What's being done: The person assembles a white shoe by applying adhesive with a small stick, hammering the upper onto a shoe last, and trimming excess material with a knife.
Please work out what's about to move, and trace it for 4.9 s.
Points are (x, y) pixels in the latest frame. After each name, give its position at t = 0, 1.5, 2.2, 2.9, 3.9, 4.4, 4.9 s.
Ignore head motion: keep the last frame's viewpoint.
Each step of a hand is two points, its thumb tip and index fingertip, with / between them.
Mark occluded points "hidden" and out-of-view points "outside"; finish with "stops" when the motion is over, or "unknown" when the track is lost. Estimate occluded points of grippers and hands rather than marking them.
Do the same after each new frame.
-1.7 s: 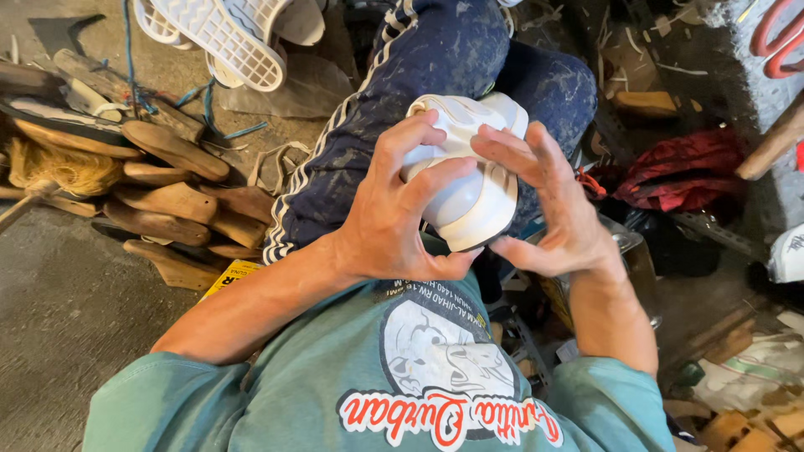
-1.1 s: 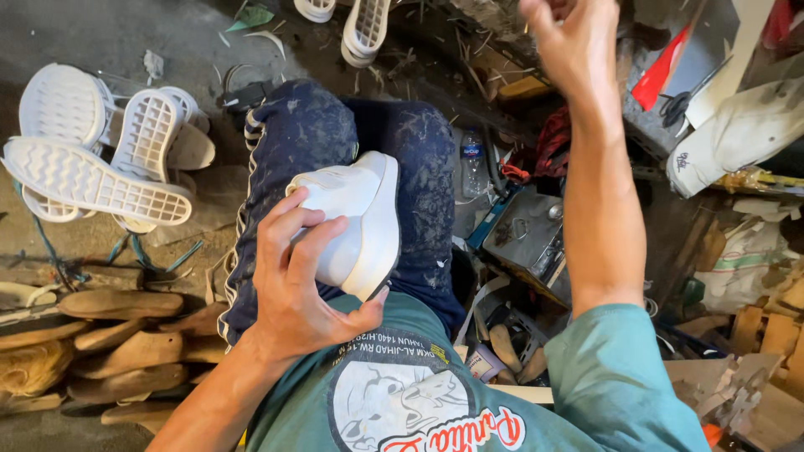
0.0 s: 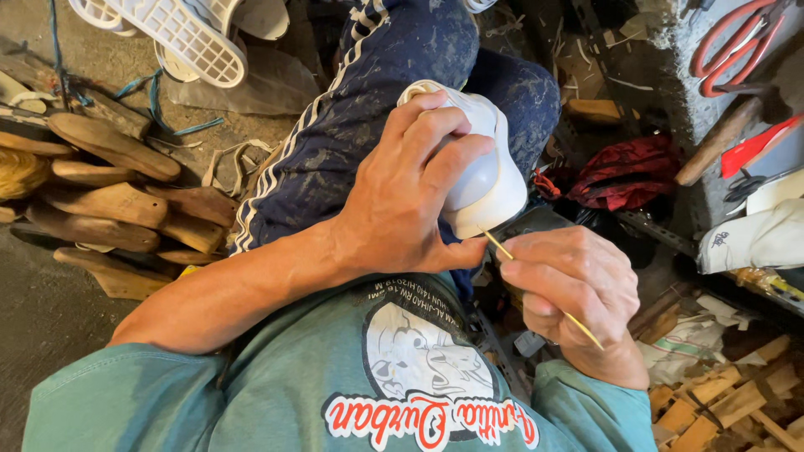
white shoe upper on a last: (460, 151) (449, 145) (452, 135) (450, 137) (437, 141) (431, 138) (431, 136)
white sole with black striped tread: (502, 182) (488, 175) (483, 170) (479, 170) (459, 176) (456, 175) (455, 169)
thin yellow stick: (543, 289) (540, 236) (529, 211) (520, 186) (510, 191) (506, 176) (513, 180)
left hand: (499, 245)/(486, 148) (475, 243)/(468, 157) (450, 245)/(449, 169) (429, 255)/(433, 181) (398, 251)/(400, 195) (392, 243)/(397, 192) (387, 246)/(391, 188)
right hand: (538, 307)/(513, 275) (545, 241)/(517, 228) (538, 207)/(506, 213) (527, 189)/(493, 196) (509, 196)/(484, 189) (520, 178)/(491, 178) (518, 184)/(485, 186)

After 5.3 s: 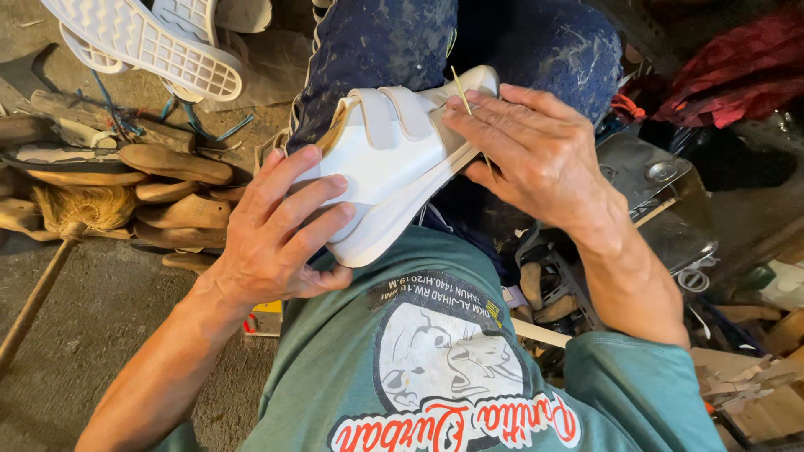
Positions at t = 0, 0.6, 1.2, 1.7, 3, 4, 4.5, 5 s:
white shoe upper on a last: (392, 151) (382, 139) (387, 135) (382, 138) (385, 139) (539, 174) (540, 186) (531, 206)
white sole with black striped tread: (417, 195) (417, 175) (429, 168) (425, 171) (428, 171) (550, 259) (524, 272) (524, 299)
thin yellow stick: (470, 116) (460, 115) (436, 211) (486, 189) (477, 64) (680, 217) (629, 228) (656, 251)
left hand: (352, 271)/(352, 219) (360, 227)/(428, 194) (363, 223)/(404, 189) (364, 222)/(425, 188) (358, 221)/(425, 193) (543, 241)/(577, 191) (534, 270)/(552, 209) (551, 306)/(541, 215)
right hand: (458, 163)/(452, 121) (454, 153)/(439, 118) (442, 222)/(415, 208) (492, 194)/(468, 185) (501, 130)/(467, 85) (565, 284)/(633, 213) (566, 275)/(593, 221) (611, 320)/(627, 242)

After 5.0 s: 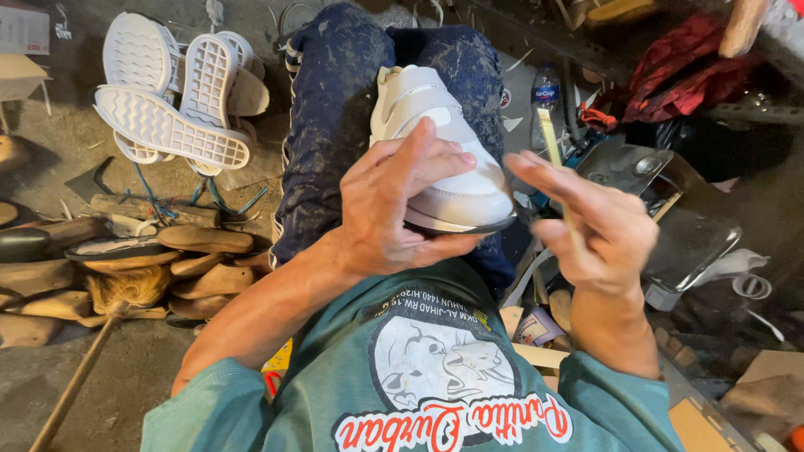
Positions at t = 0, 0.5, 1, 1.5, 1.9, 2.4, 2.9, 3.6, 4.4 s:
white shoe upper on a last: (435, 144) (442, 138) (446, 137) (447, 136) (452, 128) (461, 124) (439, 135) (409, 143) (401, 85)
white sole with black striped tread: (452, 225) (381, 158) (378, 155) (469, 216) (464, 212) (465, 208) (467, 203) (425, 204) (432, 119)
thin yellow stick: (558, 169) (487, 262) (558, 291) (564, 281) (600, 255) (586, 251) (534, 248) (486, 131) hidden
left hand: (491, 240)/(428, 137) (513, 210)/(515, 151) (532, 223)/(501, 145) (518, 230)/(480, 139) (505, 221)/(454, 120) (483, 232)/(421, 122) (442, 241)/(425, 178) (381, 244)/(361, 186) (368, 173)/(365, 160)
right hand: (540, 237)/(538, 171) (479, 294)/(480, 258) (537, 303)/(529, 269) (560, 300)/(539, 264) (605, 281)/(567, 246) (602, 270)/(555, 245) (554, 259)/(505, 246) (445, 189)/(473, 125) (468, 45)/(397, 24)

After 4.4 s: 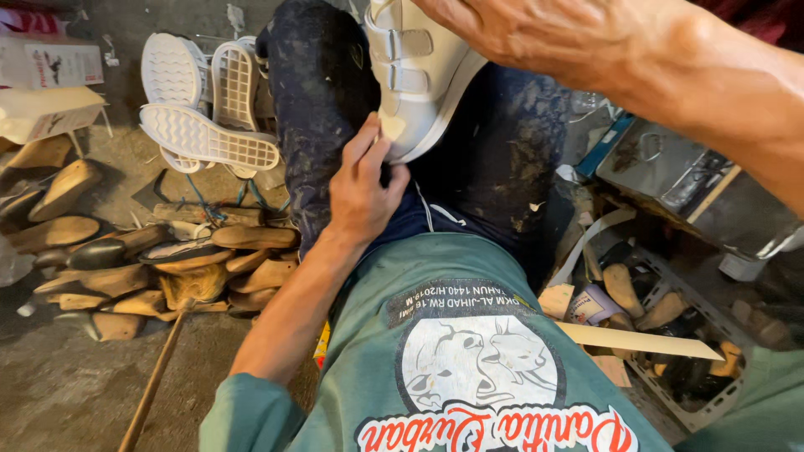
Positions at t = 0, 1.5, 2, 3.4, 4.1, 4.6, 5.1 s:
white shoe upper on a last: (415, 69) (387, 10) (386, 9) (390, 6) (389, 7) (395, 16) (405, 23)
white sole with black striped tread: (450, 100) (455, 37) (458, 34) (462, 28) (453, 25) (447, 18) (449, 18)
thin yellow stick: hidden (499, 30) (574, 1) (500, 17) (489, 69) (490, 67) (495, 110)
left hand: (391, 164)/(386, 150) (391, 54)/outside (396, 45)/outside (405, 32)/outside (402, 25)/outside (405, 13)/outside (408, 16)/outside
right hand: (480, 16)/(403, 5) (457, 92)/(498, 12) (583, 2)/outside (509, 15)/(480, 31) (498, 65)/(471, 73) (489, 63)/(465, 74) (496, 110)/(472, 116)

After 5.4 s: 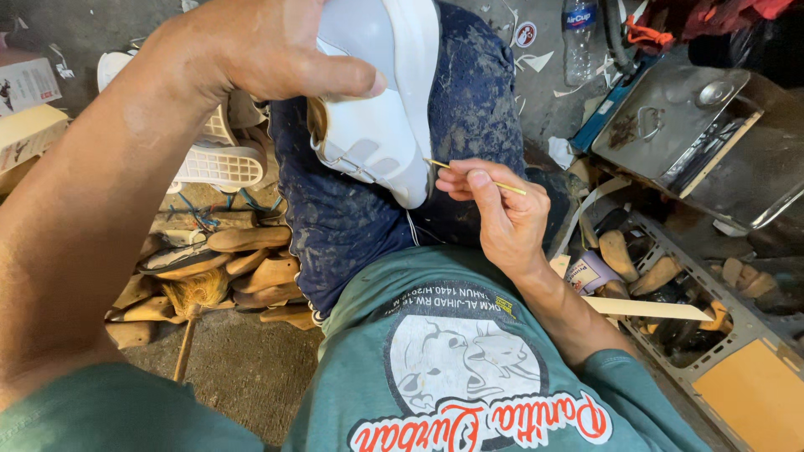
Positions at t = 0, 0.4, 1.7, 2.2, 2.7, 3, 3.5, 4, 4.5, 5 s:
white shoe upper on a last: (368, 107) (369, 113) (312, 332) (395, 329) (367, 379) outside (432, 302) (432, 357) (438, 364) (439, 355)
white sole with black striped tread: (417, 78) (419, 83) (486, 260) stops
thin yellow stick: (477, 177) (491, 207) (462, 252) (538, 371) (473, 310) (476, 289) (480, 254) (484, 216) (531, 242) (575, 271)
left hand: (367, 92)/(367, 65) (371, 92)/(369, 79) (176, 314)/(198, 286) (359, 260)/(373, 266) (300, 367)/(316, 307) outside outside outside outside outside/(375, 417)
right hand: (478, 183)/(455, 177) (502, 209)/(479, 198) (449, 301)/(449, 250) (548, 394)/(519, 343) (474, 350)/(436, 272) (457, 325)/(435, 278) (455, 264)/(452, 214) (488, 288)/(488, 235) (505, 283)/(505, 246) (524, 297)/(536, 272)

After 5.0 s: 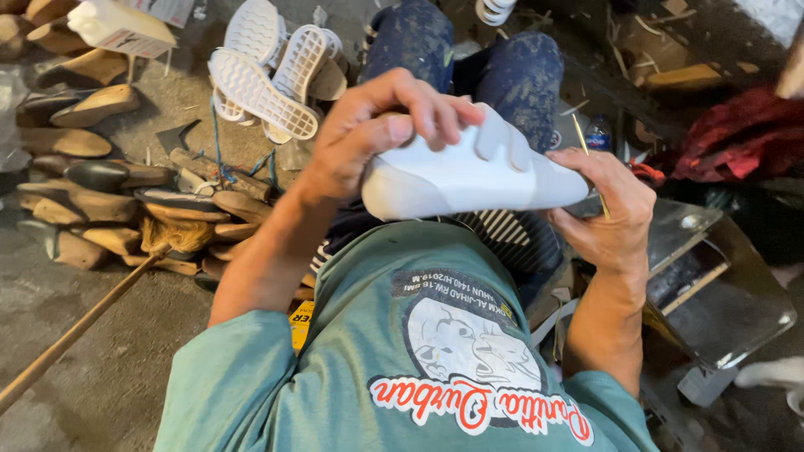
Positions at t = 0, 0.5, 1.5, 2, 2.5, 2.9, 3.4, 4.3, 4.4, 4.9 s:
white shoe upper on a last: (471, 169) (482, 114) (439, 110) (435, 62) (476, 80) (493, 64) (490, 66) (491, 63) (492, 58) (532, 25)
thin yellow stick: (590, 163) (650, 121) (681, 25) hidden hidden hidden hidden hidden hidden hidden
hammer with wooden handle: (794, 69) (794, 69) (794, 69) (794, 69) (742, 90) (698, 109) (607, 132) (664, 107) (632, 104) (658, 98)
left hand: (408, 132)/(427, 136) (515, 170)/(551, 118) (436, 163)/(457, 129) (409, 126)/(371, 62) (458, 138)/(457, 45) (550, 107)/(541, 11) (555, 100)/(525, 12) (545, 106)/outside (549, 101)/outside (540, 99)/outside
right hand: (538, 195)/(557, 163) (572, 169)/(642, 100) (644, 35)/outside unknown

